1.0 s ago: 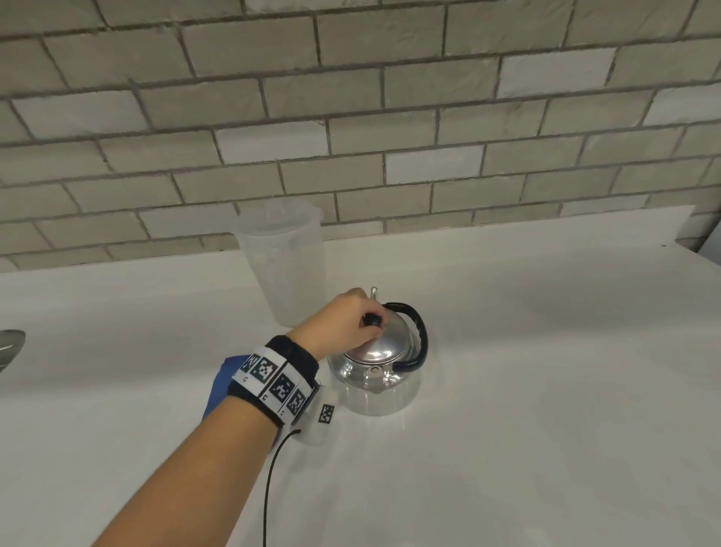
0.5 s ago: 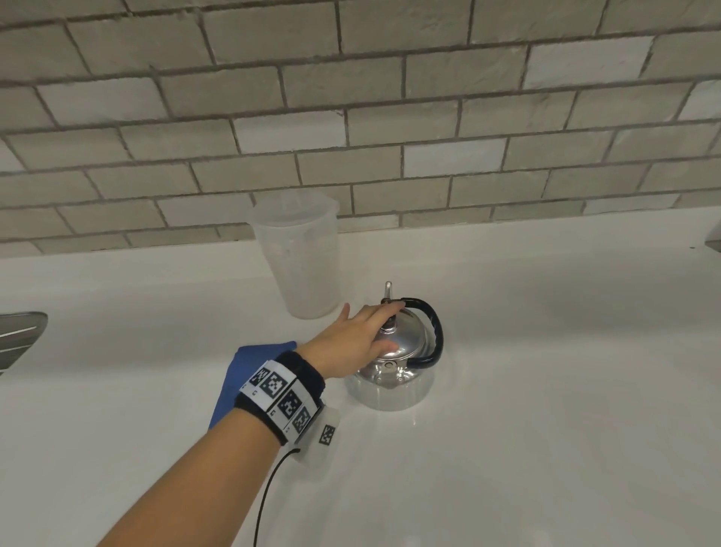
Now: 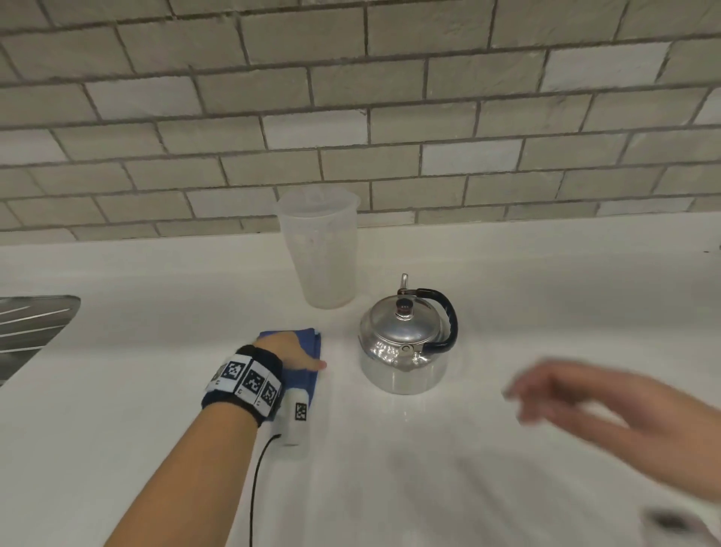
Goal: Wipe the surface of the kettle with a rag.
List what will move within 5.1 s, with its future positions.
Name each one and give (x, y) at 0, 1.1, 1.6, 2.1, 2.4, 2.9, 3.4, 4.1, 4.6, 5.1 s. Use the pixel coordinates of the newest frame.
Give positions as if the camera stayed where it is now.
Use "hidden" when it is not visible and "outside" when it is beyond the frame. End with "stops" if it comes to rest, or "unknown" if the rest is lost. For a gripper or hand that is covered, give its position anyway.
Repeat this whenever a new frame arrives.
steel kettle with black handle: (403, 347) (403, 349) (391, 353) (387, 352) (392, 355) (396, 356) (395, 356) (395, 352) (403, 348) (393, 345)
steel kettle lid with black knob: (403, 318) (401, 319) (388, 329) (384, 324) (387, 325) (391, 326) (390, 325) (393, 326) (402, 319) (391, 318)
blue rag: hidden (359, 335) (343, 345) (346, 349) (353, 347) (364, 348) (355, 354) (352, 365) (344, 370) (384, 359)

